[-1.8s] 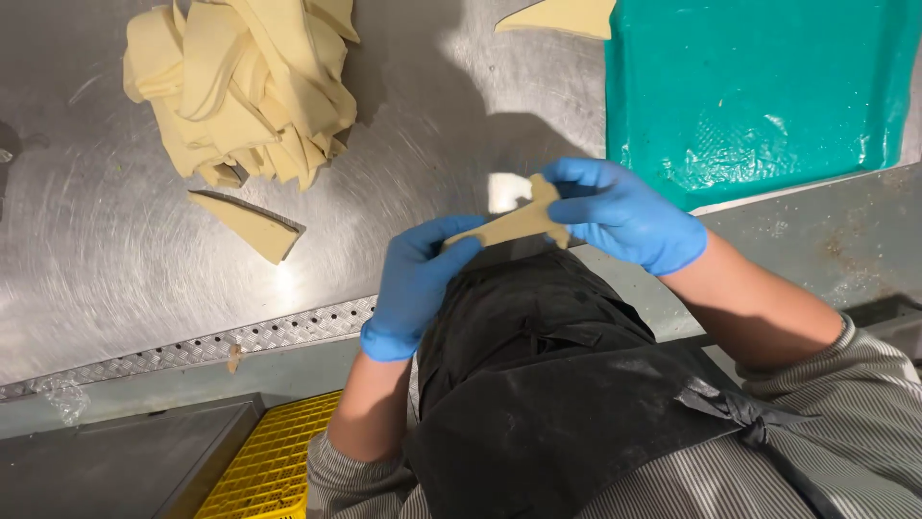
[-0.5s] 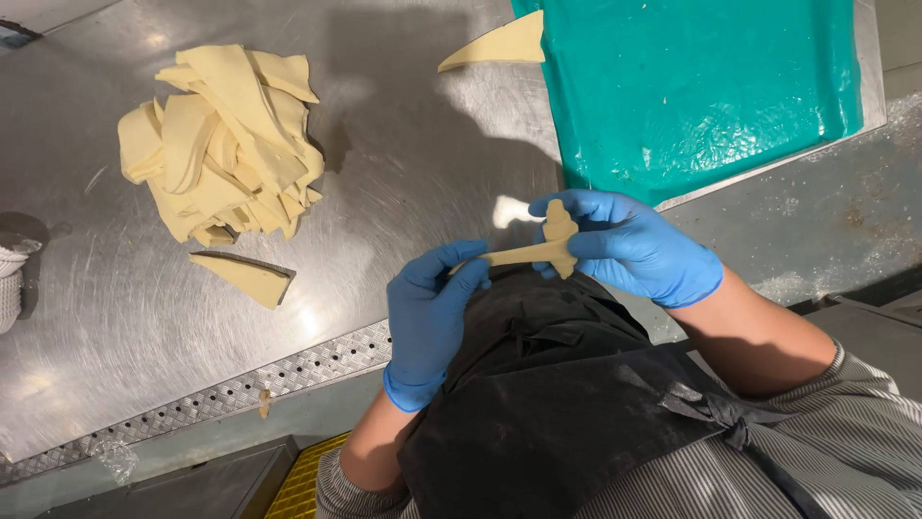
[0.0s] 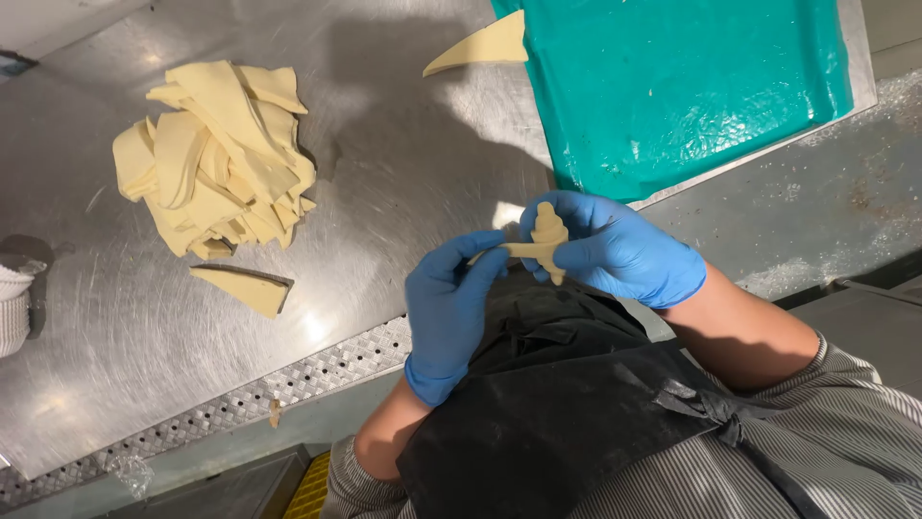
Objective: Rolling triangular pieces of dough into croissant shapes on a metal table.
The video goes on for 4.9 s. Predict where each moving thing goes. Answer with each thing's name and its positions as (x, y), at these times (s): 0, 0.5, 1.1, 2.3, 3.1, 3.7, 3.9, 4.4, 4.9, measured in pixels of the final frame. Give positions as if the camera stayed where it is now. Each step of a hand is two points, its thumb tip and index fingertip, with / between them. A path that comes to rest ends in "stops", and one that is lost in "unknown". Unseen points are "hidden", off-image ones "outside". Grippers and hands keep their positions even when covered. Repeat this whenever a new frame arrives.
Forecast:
dough triangle rolled into a croissant: (546, 242) (557, 231) (596, 223) (608, 171) outside outside outside stops
dough triangle rolled into a croissant: (487, 45) (487, 45) (487, 45) (487, 45) (487, 45) (487, 45) (487, 45) (440, 134) (416, 195)
left hand: (499, 258)/(498, 239) (516, 252)/(515, 236) (542, 230)/(519, 210) (525, 103)/(500, 67) (489, 134)/(460, 106) (485, 131)/(457, 105) (481, 131)/(451, 106) (459, 173)/(439, 138) (403, 220)/(406, 201)
right hand: (560, 260)/(529, 221) (574, 254)/(540, 205) (611, 226)/(588, 194) (597, 190)/(599, 181) outside outside (473, 8)/outside (450, 127)/(449, 104) outside

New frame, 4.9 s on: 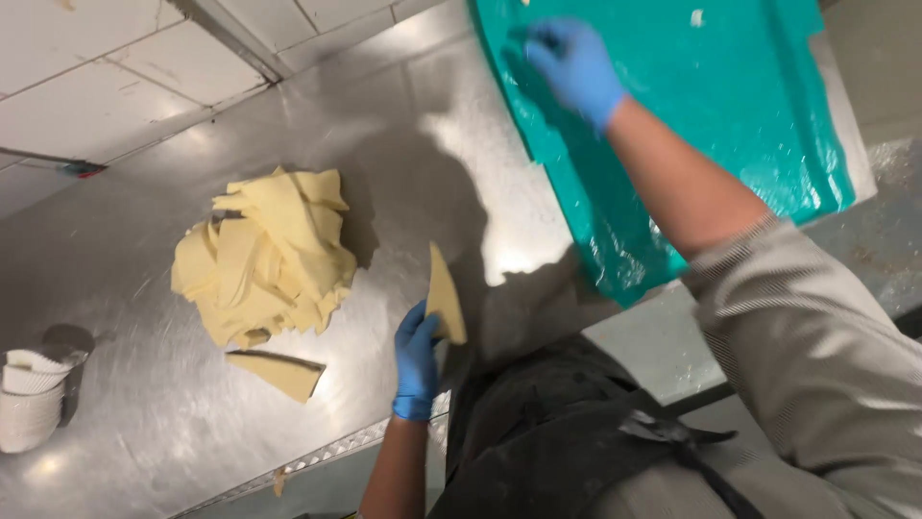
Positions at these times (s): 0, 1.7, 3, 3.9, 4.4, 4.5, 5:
dough triangle rolled into a croissant: (445, 300) (422, 324) (416, 429) (470, 346) (477, 329) (486, 319) (490, 332)
left hand: (432, 322)/(434, 301) (411, 347)/(412, 322) (449, 432)/(443, 413) (350, 391)/(339, 384) (483, 331)/(485, 307) (499, 334)/(505, 314) (208, 344)/(172, 344)

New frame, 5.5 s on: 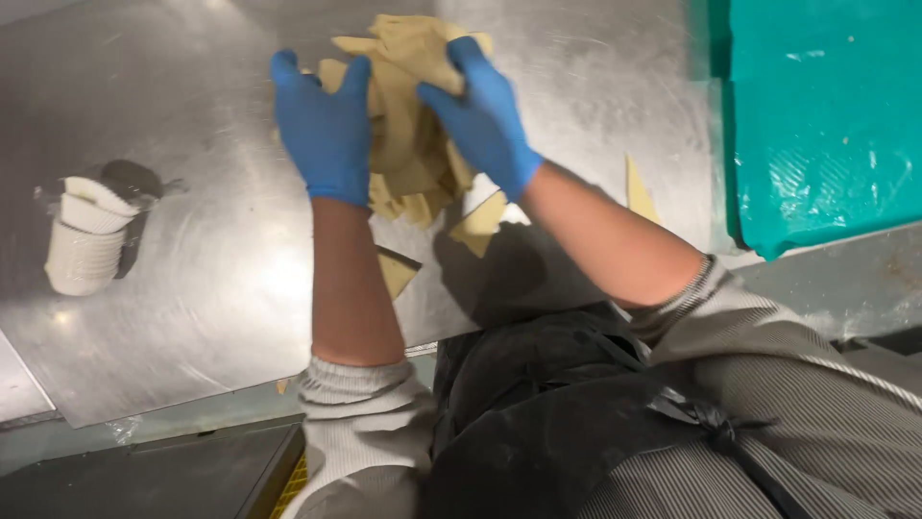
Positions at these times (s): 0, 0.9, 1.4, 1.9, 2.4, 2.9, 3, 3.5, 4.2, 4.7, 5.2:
dough triangle rolled into a croissant: (638, 193) (638, 193) (638, 193) (638, 193) (638, 193) (638, 193) (638, 193) (645, 192) (618, 202) (608, 188) (605, 160)
pile of dough triangles: (401, 115) (400, 116) (381, 126) (364, 141) (390, 106) stops
long dough triangles: hidden (338, 109) (281, 206) (257, 172) stops
dough triangle: hidden hidden hidden (276, 66) (295, 40) stops
dough triangle: hidden hidden hidden hidden (316, 147) (177, 219) stops
left hand: (360, 59)/(299, 51) (456, 143)/(399, 98) (250, 248)/(196, 231) (380, 174)/(319, 159) (321, 190)/(298, 171) (303, 242)/(232, 239) (380, 252)/(334, 230) (560, 269)/(549, 242) (592, 257)/(593, 239) (627, 280)/(628, 234) (635, 281)/(627, 221)
right hand: (424, 69)/(448, 38) (442, 113)/(449, 89) (252, 195)/(270, 167) (293, 105)/(296, 68) (432, 168)/(405, 113) unknown

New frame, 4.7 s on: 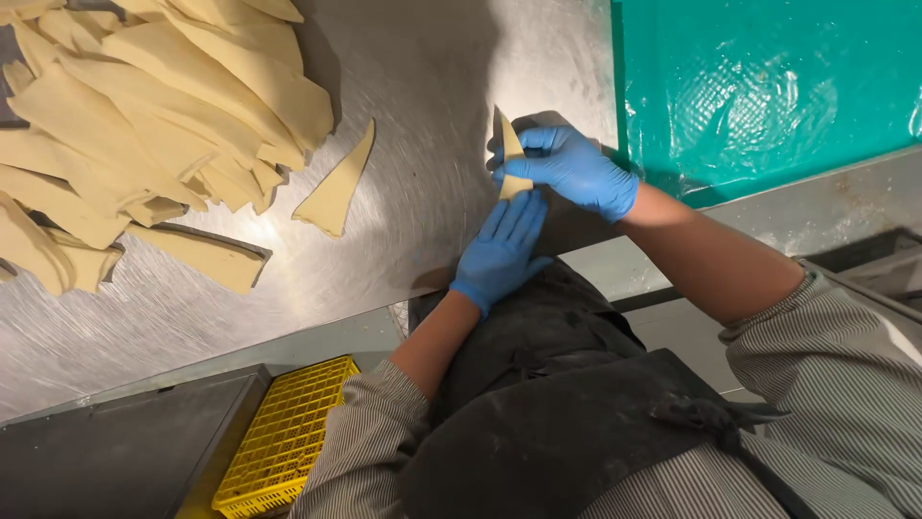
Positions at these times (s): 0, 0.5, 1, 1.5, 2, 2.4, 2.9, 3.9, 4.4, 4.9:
dough triangle rolled into a croissant: (511, 161) (509, 119) (510, 124) (513, 126) (508, 117) (509, 117) (508, 171) (617, 326) (644, 326) (616, 327)
left hand: (549, 257)/(545, 208) (558, 257)/(546, 190) (535, 241)/(529, 191) (506, 198)/(505, 190) (507, 212)/(506, 170) (500, 198)/(494, 152) (471, 221)/(436, 176) (505, 333)/(511, 305) (500, 325)/(504, 295) (523, 320)/(527, 291)
right hand: (506, 165)/(493, 151) (494, 19)/(493, 21) (531, 64)/(543, 53) (534, 196)/(533, 179) (520, 208)/(520, 158) (519, 205)/(517, 157) (509, 193)/(501, 162) (624, 301)/(590, 251) (633, 302)/(600, 254) (613, 321)/(571, 272)

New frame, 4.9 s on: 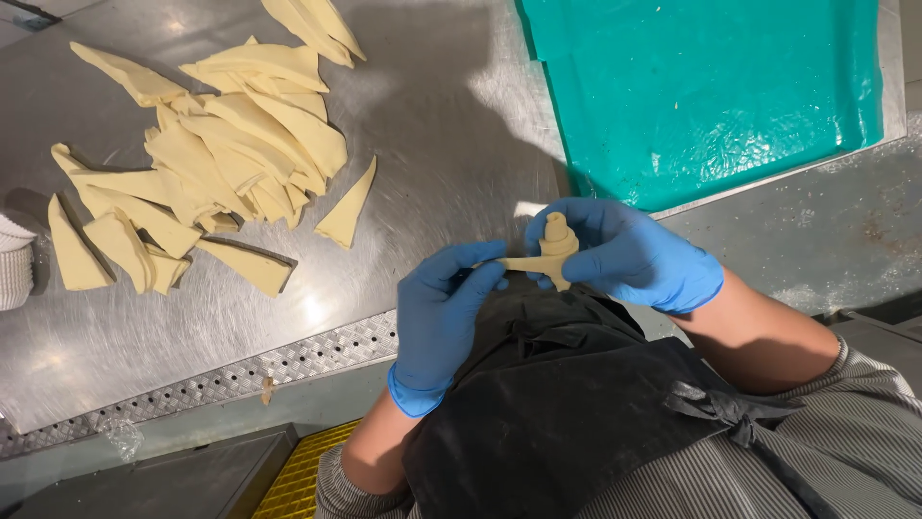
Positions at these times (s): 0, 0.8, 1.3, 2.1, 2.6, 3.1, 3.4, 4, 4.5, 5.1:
dough triangle rolled into a croissant: (556, 251) (541, 240) (553, 184) outside hidden hidden hidden hidden hidden hidden
dough triangle rolled into a croissant: (347, 211) (347, 211) (347, 211) (347, 211) (379, 200) (384, 207) (482, 235) (476, 182) (467, 159) (467, 169)
left hand: (494, 271)/(496, 247) (492, 265)/(500, 244) (507, 219)/(499, 164) (512, 172)/(488, 138) (375, 208)/(342, 188) (381, 225)/(373, 219) (461, 238)/(457, 222) (525, 278)/(509, 222) (529, 278)/(512, 221) (512, 269)/(498, 222)
right hand: (572, 273)/(535, 235) (565, 250)/(527, 212) (566, 193)/(536, 165) outside (622, 16)/(612, 14) (510, 207)/(500, 204) (469, 201)/(463, 203) (461, 161)/(456, 161) (437, 81)/(442, 79) (486, 127)/(483, 116)

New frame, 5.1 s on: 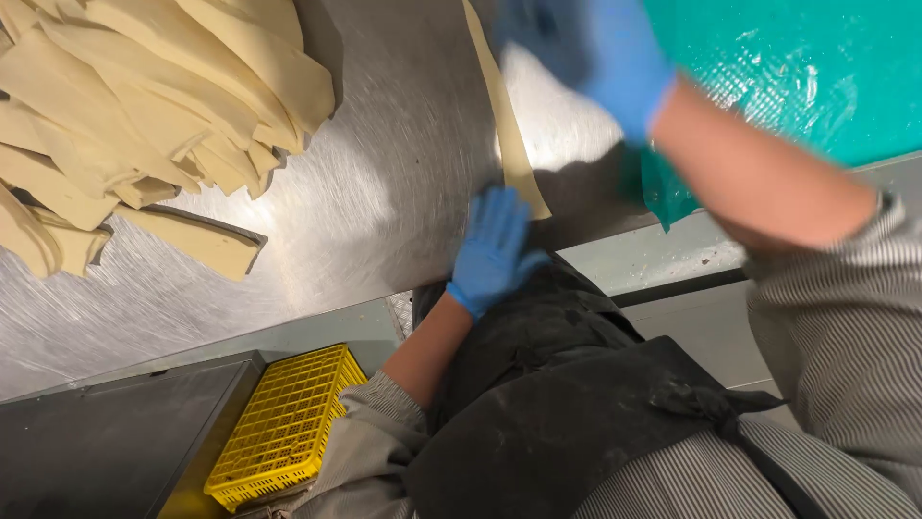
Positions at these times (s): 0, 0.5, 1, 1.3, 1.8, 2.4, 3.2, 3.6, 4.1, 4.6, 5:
dough triangle rolled into a croissant: (511, 144) (513, 150) (516, 153) (512, 146) (497, 159) (549, 284) (565, 286) (571, 284) (577, 296) (567, 294) (566, 293)
left hand: (547, 265)/(541, 213) (518, 226)/(511, 214) (522, 236)/(514, 196) (514, 222)/(509, 176) (467, 245)/(437, 207) (513, 320)/(514, 297) (479, 338)/(478, 305) (483, 337)/(482, 307) (498, 332)/(497, 301) (504, 328)/(504, 296) (516, 326)/(517, 297)
right hand: (543, 93)/(542, 78) (539, 229)/(532, 209) (538, 241)/(536, 195) (533, 227)/(528, 184) (508, 195)/(498, 172) (568, 290)/(537, 255) (588, 284)/(549, 244) (593, 289)/(557, 247) (592, 314)/(552, 275) (593, 319)/(552, 280) (588, 314)/(548, 265)

